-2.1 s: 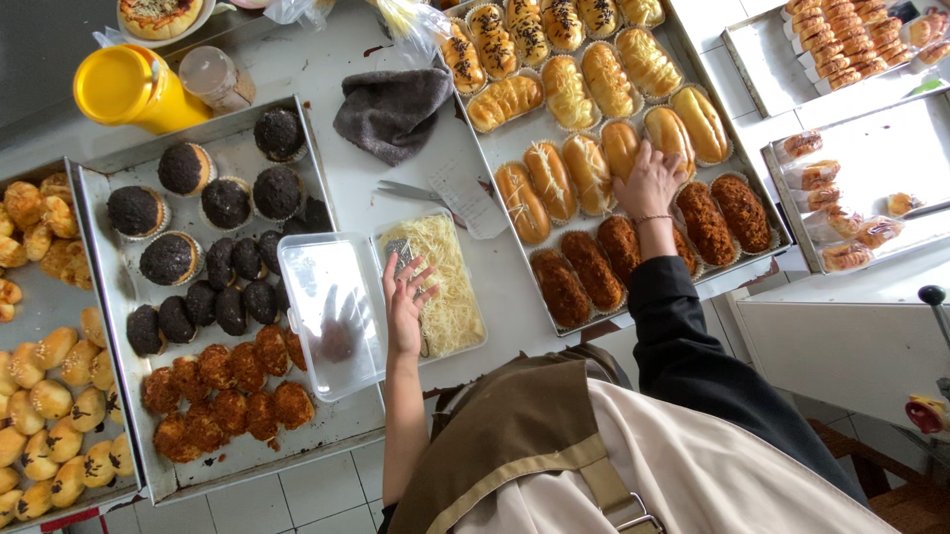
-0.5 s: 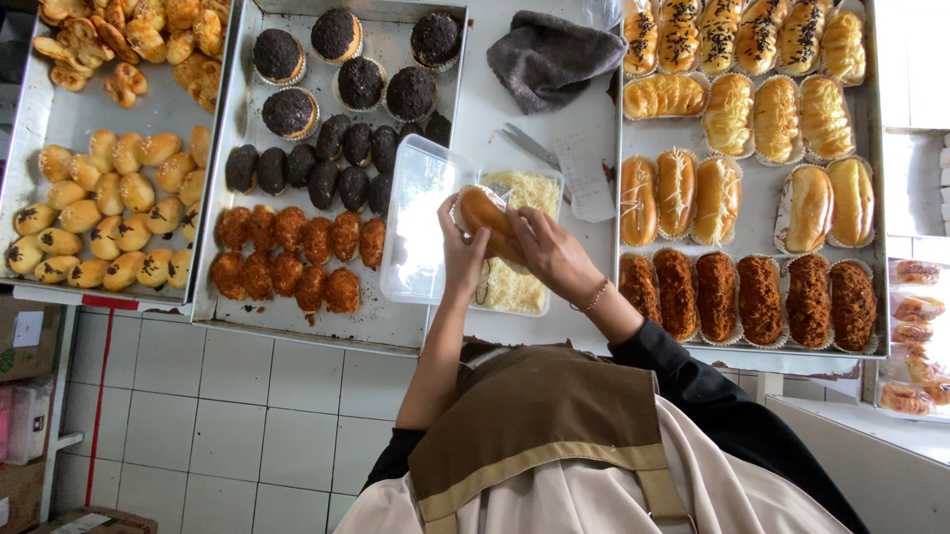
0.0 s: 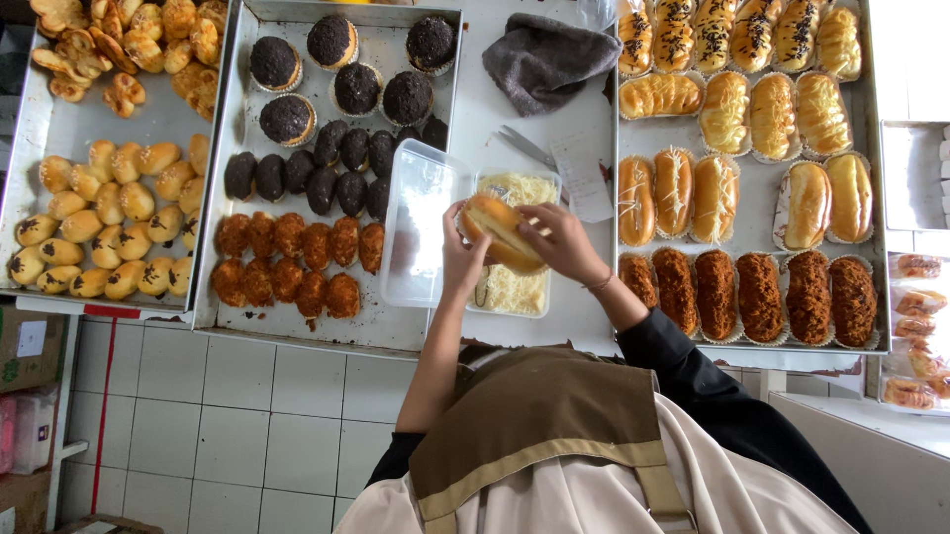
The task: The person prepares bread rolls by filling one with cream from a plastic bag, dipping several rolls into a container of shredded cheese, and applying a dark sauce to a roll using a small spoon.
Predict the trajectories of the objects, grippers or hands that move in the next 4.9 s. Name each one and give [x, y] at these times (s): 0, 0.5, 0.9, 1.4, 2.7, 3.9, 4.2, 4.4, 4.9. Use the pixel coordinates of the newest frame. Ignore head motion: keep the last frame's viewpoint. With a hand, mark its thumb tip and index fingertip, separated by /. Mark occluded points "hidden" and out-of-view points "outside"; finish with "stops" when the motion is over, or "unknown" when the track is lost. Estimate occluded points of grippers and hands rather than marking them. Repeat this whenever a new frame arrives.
split bread roll: [503, 234] [506, 233] [497, 247] [480, 260] [503, 229] [499, 224] [506, 214] stops
left hand: [492, 234]/[467, 202] [499, 231]/[474, 200] [480, 250]/[460, 218] [466, 262]/[444, 230] [508, 226]/[487, 193] [507, 220]/[483, 192] [496, 223]/[474, 191] stops
right hand: [522, 228]/[514, 209] [514, 216]/[510, 196] [527, 211]/[515, 204] [517, 199]/[544, 192] [511, 207]/[514, 192] [501, 203]/[501, 194] [518, 233]/[522, 208] [523, 224]/[521, 216] [517, 204]/[524, 191]

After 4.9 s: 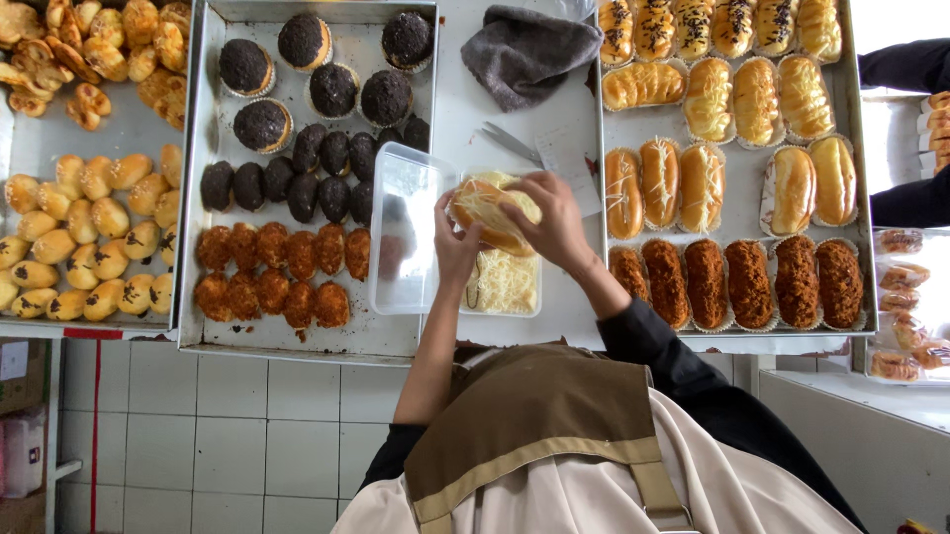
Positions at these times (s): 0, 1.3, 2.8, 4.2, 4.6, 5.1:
split bread roll: [491, 217] [479, 223] [456, 231] [470, 222] [471, 220] [484, 211]
left hand: [480, 222]/[452, 191] [481, 231]/[434, 194] [459, 243]/[411, 206] [478, 231]/[427, 194] [479, 234]/[428, 197] [458, 214]/[440, 198]
right hand: [504, 205]/[510, 191] [501, 233]/[498, 214] [498, 270]/[510, 244] [495, 218]/[493, 213] [505, 215]/[503, 206] [500, 238]/[504, 196]

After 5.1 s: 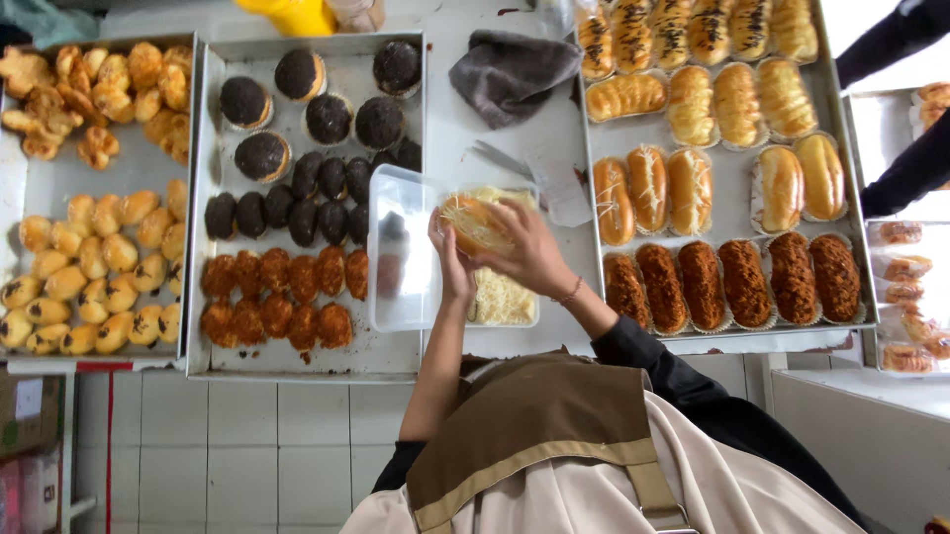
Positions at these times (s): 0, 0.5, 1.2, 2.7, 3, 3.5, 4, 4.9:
split bread roll: [475, 225] [546, 221] [729, 184] stops
clear lidded box of shredded cheese: [500, 263] [500, 263] [500, 263] [497, 253] [496, 235] outside outside outside
plastic piping bags of cream: [555, 15] [555, 15] [555, 15] [555, 15] [555, 15] [555, 15] [555, 15] outside
left hand: [449, 229]/[433, 215] [522, 235]/[520, 212] [612, 219]/[608, 206] [481, 260]/[447, 238] [462, 228]/[444, 214] [397, 183]/[378, 174] [427, 184]/[399, 171] [424, 196]/[397, 184]
right hand: [492, 250]/[492, 209] [553, 256]/[563, 209] [715, 201]/[754, 178] [526, 262]/[547, 231] [518, 224]/[542, 206] outside outside outside

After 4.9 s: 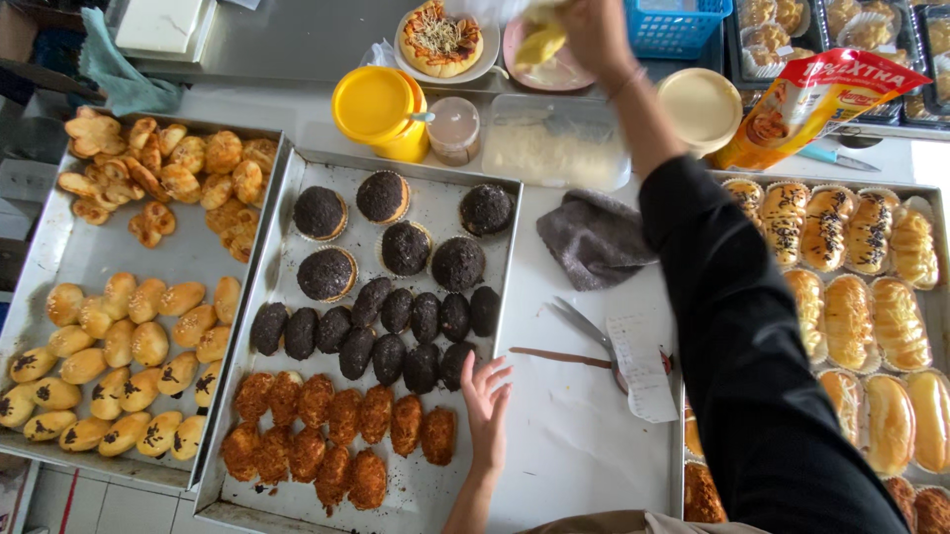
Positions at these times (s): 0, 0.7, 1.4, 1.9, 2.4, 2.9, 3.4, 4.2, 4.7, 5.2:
split bread roll: [889, 423] [889, 423] [889, 423] [889, 423] [889, 423] [889, 423] [889, 423] [888, 413] [895, 426] [616, 491]
plastic piping bags of cream: [537, 33] [553, 114] stops
cream tub of dark topping: [696, 111] [683, 121] [694, 124] [558, 444] [547, 465] [533, 422] stops
round cream lid: [699, 105] [691, 106] [703, 120] [561, 436] [591, 476] [610, 431] stops
dark grey cloth: [594, 239] [594, 239] [594, 239] [594, 239] [594, 239] [594, 239] [587, 239] [572, 241] stops
left hand: [505, 385]/[472, 351] [516, 389]/[493, 356] [539, 394]/[508, 354] [579, 466]/[522, 432] [589, 513]/[523, 444] [555, 513]/[515, 497] outside outside outside [633, 514]/[584, 434]
right hand: [558, 5]/[560, 8] [671, 140]/[696, 52] [734, 93]/[701, 67] [563, 418]/[551, 393] [568, 436]/[594, 434] [597, 442]/[619, 430] [625, 213]/[634, 220] [883, 426]/[930, 443] [916, 430]/[945, 440] outside/[658, 513]

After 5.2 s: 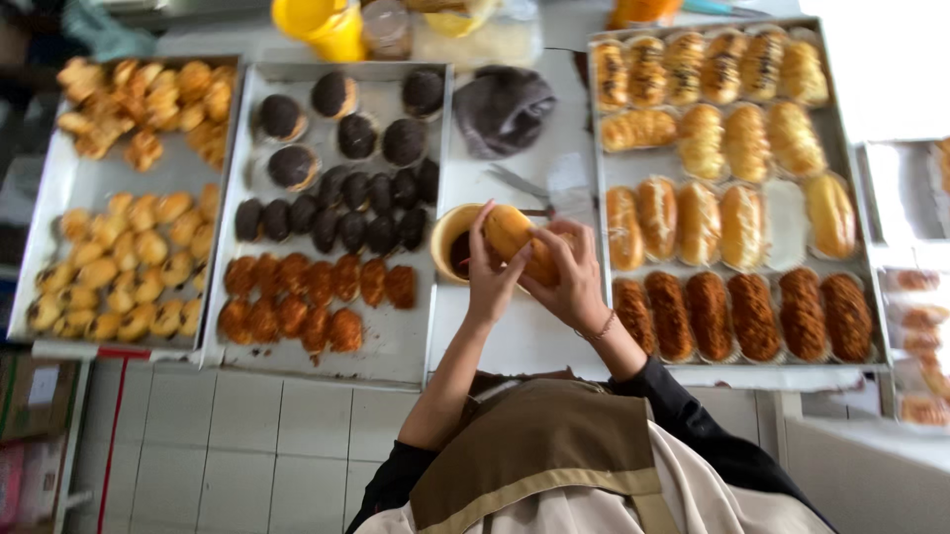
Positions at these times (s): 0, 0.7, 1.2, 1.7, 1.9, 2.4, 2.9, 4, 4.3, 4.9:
split bread roll: [520, 245] [477, 248] [411, 253] [427, 278] [435, 275] [431, 258] [475, 247] [453, 243] [415, 232] [418, 236]
small pink-red spoon: [465, 263] [467, 263] [469, 263] [473, 261] [475, 260] [489, 229] [490, 229] [497, 208] [489, 226] [476, 257]
left hand: [527, 248]/[490, 204] [467, 262]/[448, 214] [399, 253]/[372, 225] [416, 275]/[399, 246] [422, 273]/[407, 244] [425, 253]/[392, 231] [473, 242]/[448, 214] [452, 244]/[422, 215] [429, 239]/[385, 207] [409, 236]/[384, 217]
right hand: [519, 273]/[537, 228] [506, 232]/[498, 219] [480, 255]/[484, 242] [478, 246]/[482, 245] [479, 254]/[486, 256] [514, 223]/[503, 224] [513, 234]/[506, 226] [524, 221]/[512, 211] [482, 237]/[484, 231] [474, 258]/[479, 256]

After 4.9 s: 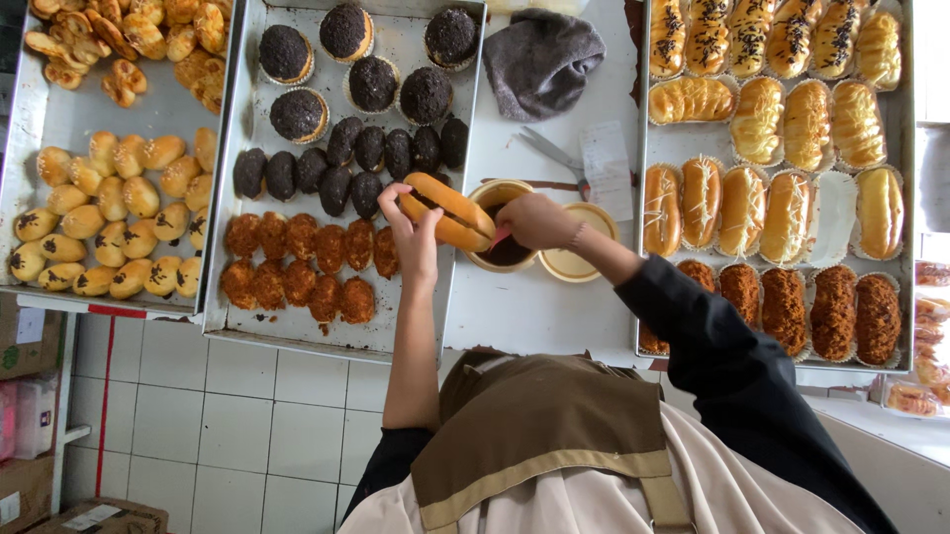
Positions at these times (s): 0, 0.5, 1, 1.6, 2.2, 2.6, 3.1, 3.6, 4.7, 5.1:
split bread roll: [445, 212] [468, 213] [485, 214] [487, 211] [491, 211] [500, 217] [724, 218] [838, 206] [834, 205] [828, 211]
small pink-red spoon: [502, 233] [528, 225] [522, 221] [530, 219] [505, 201] [597, 197] [755, 236] [849, 199] [861, 195] [869, 201]
left hand: [436, 211]/[408, 187] [469, 213]/[433, 186] [483, 214]/[449, 183] [479, 211]/[453, 180] [499, 213]/[454, 175] [508, 223]/[465, 181] [718, 242]/[680, 174] [696, 189]/[668, 157] [830, 273]/[863, 244] [818, 248]/[827, 240]
right hand: [501, 235]/[505, 233] [560, 230]/[549, 219] [555, 236]/[544, 219] [567, 241]/[553, 222] [532, 226]/[517, 200] [585, 227]/[594, 215] [709, 257]/[761, 233] [818, 223]/[853, 220] [818, 226]/[857, 222] [844, 213]/[869, 223]

